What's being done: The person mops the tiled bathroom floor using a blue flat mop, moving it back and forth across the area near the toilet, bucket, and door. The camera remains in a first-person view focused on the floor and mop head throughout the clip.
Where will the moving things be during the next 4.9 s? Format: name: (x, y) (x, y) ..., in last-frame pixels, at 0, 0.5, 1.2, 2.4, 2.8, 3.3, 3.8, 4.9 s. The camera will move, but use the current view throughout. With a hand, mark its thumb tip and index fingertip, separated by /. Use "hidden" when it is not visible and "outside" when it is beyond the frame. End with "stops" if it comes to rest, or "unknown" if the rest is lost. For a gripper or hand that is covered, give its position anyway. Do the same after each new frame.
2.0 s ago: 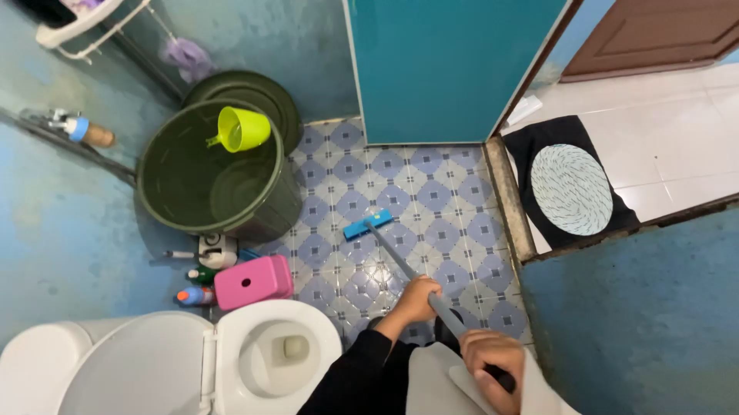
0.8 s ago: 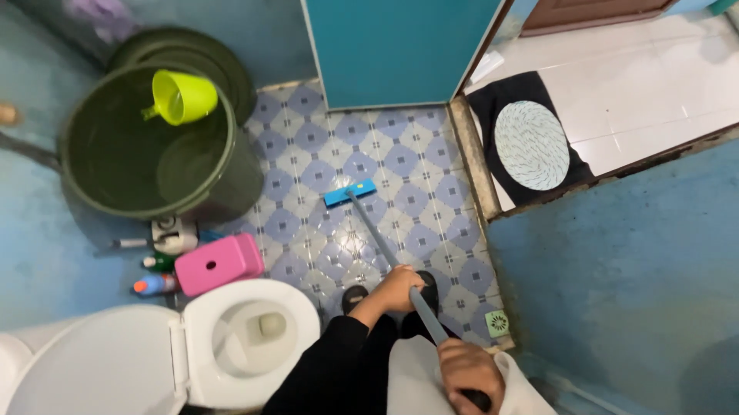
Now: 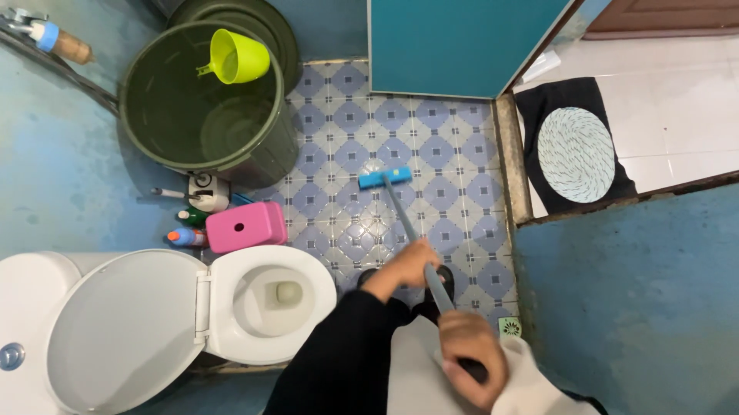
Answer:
blue flat mop with long gray handle: (409, 229) (434, 259) (445, 248) (515, 205) (510, 168) (524, 175) (500, 113) (508, 142)
left hand: (446, 281)/(427, 278) (452, 309)/(449, 299) (461, 291)/(454, 292) (514, 270)/(510, 268) (495, 222)/(489, 221) (516, 245)/(509, 241) (489, 173)/(484, 171) (499, 197)/(494, 199)
right hand: (442, 360)/(460, 369) (508, 402)/(516, 407) (509, 383)/(515, 392) (634, 313)/(620, 334) (585, 243)/(577, 265) (628, 260)/(614, 288) (547, 174)/(557, 184) (571, 207)/(573, 226)

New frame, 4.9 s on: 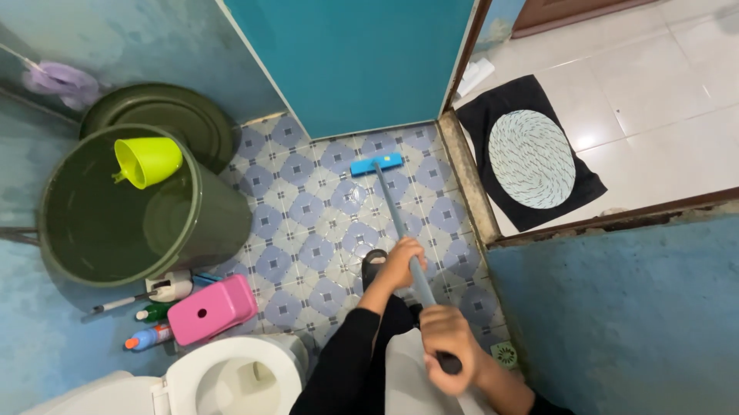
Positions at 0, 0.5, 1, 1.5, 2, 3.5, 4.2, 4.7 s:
blue flat mop with long gray handle: (398, 226) (412, 240) (396, 233) (406, 262) (395, 247) (261, 190) (195, 146) (195, 126)
left hand: (425, 262)/(419, 267) (445, 274)/(436, 277) (420, 263)/(414, 268) (441, 294)/(428, 298) (424, 274)/(416, 278) (328, 230)/(326, 228) (276, 180)/(258, 186) (275, 168)/(257, 172)
right hand: (424, 350)/(441, 359) (458, 371)/(472, 384) (419, 356)/(435, 362) (447, 410)/outside (428, 376)/(442, 386) (245, 260)/(285, 266) (165, 185)/(209, 195) (168, 152)/(218, 167)

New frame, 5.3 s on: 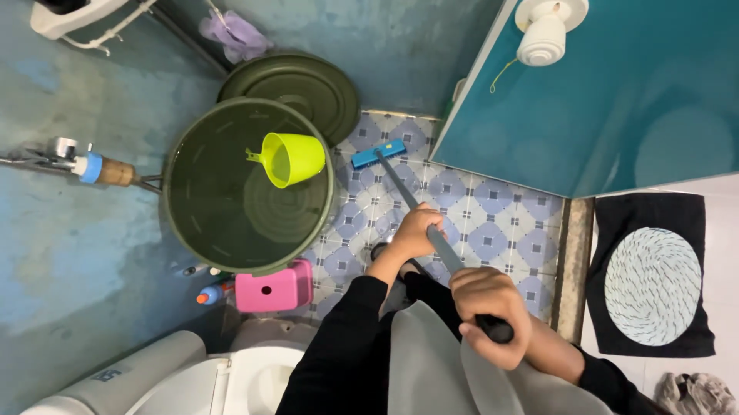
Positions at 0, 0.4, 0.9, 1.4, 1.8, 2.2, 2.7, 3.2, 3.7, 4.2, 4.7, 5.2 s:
blue flat mop with long gray handle: (410, 199) (407, 191) (410, 203) (420, 228) (415, 215) (433, 253) (418, 233) (410, 231) (415, 260) (435, 323) (458, 354) (466, 280)
left hand: (444, 234)/(426, 233) (441, 223)/(424, 223) (443, 239)/(429, 238) (453, 267)/(441, 263) (444, 246)/(430, 247) (472, 283)/(455, 285) (456, 263)/(441, 266) (445, 257)/(429, 261) (443, 272)/(429, 274) (461, 322)/(450, 324) (486, 364)/(474, 361) (483, 281)/(484, 283)
right hand: (460, 323)/(481, 329) (454, 298)/(475, 305) (445, 330)/(465, 335) (459, 393)/(479, 387) (452, 355)/(467, 358) outside (475, 385)/(491, 386) (459, 377)/(474, 378) (460, 409)/(477, 408) outside outside outside

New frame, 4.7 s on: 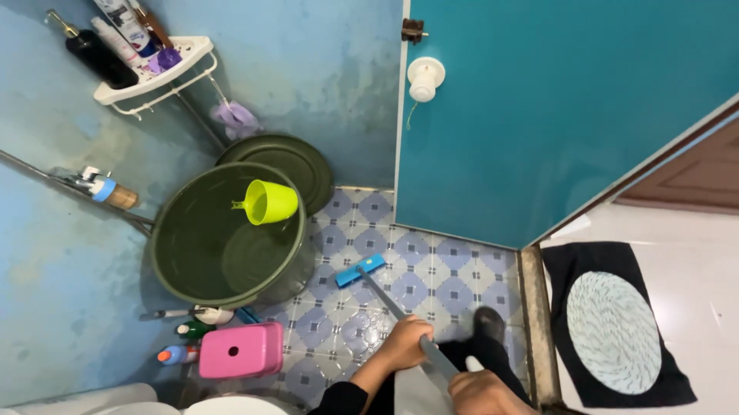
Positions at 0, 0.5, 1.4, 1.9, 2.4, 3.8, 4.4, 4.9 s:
blue flat mop with long gray handle: (395, 309) (399, 251) (507, 282) (471, 293) (483, 295) (470, 314) stops
left hand: (434, 349)/(423, 346) (427, 282)/(428, 281) (548, 297)/(547, 297) (499, 305)/(496, 311) (513, 297)/(512, 308) (532, 318)/(524, 324) (501, 323)/(498, 326) (505, 317)/(502, 327)
right hand: (469, 412)/outside (481, 302)/(495, 309) (672, 300)/(664, 299) (626, 345)/(632, 339) (658, 328)/(659, 325) (583, 331)/(577, 331) (651, 367)/(649, 362) (636, 367)/(641, 364)

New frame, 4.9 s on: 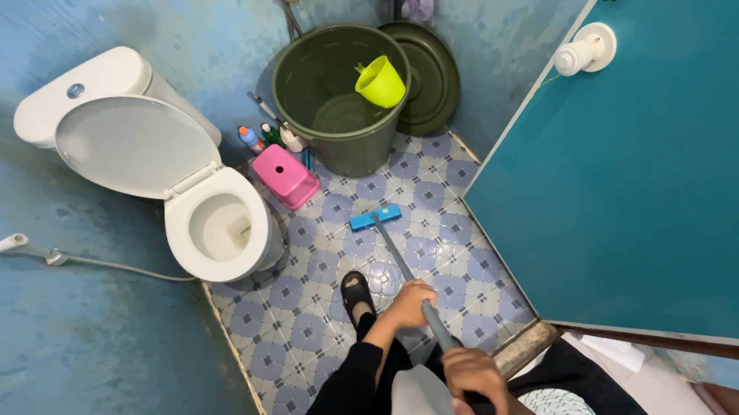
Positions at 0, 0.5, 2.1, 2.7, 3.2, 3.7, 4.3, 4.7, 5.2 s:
blue flat mop with long gray handle: (405, 270) (413, 282) (408, 284) (397, 272) (409, 288) (393, 271) stops
left hand: (439, 312)/(427, 312) (447, 328)/(436, 328) (438, 326)/(432, 326) (425, 310)/(420, 311) (448, 334)/(438, 335) (429, 309)/(420, 313) (435, 305)/(426, 311) (428, 306)/(419, 311) (425, 305)/(420, 312)
right hand: (449, 394)/(459, 403) (477, 371)/(473, 383) (448, 405)/outside (434, 400)/(453, 406) (477, 394)/(475, 400) (437, 392)/(457, 403) (447, 394)/(464, 400) (448, 396)/(468, 398) (451, 373)/(453, 381)

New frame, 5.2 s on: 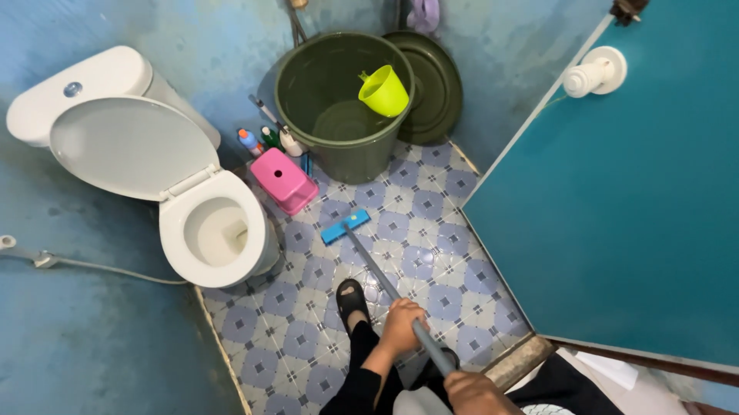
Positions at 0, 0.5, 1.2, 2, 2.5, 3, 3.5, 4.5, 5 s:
blue flat mop with long gray handle: (389, 287) (342, 232) (333, 211) (394, 178) (403, 179) (403, 186) (415, 190) (395, 203) (412, 211)
left hand: (424, 323)/(419, 330) (382, 270)/(376, 273) (377, 250)/(375, 244) (443, 195)/(439, 200) (446, 191)/(444, 198) (442, 206)/(441, 210) (453, 209)/(451, 212) (429, 214)/(426, 220) (444, 222)/(439, 228)
right hand: (450, 397)/(452, 405) (377, 314)/(402, 328) (404, 274)/(406, 278) (501, 167)/(521, 170) (521, 163)/(533, 166) (523, 175)/(534, 174) (541, 178)/(552, 178) (512, 197)/(520, 197) (546, 195)/(547, 196)

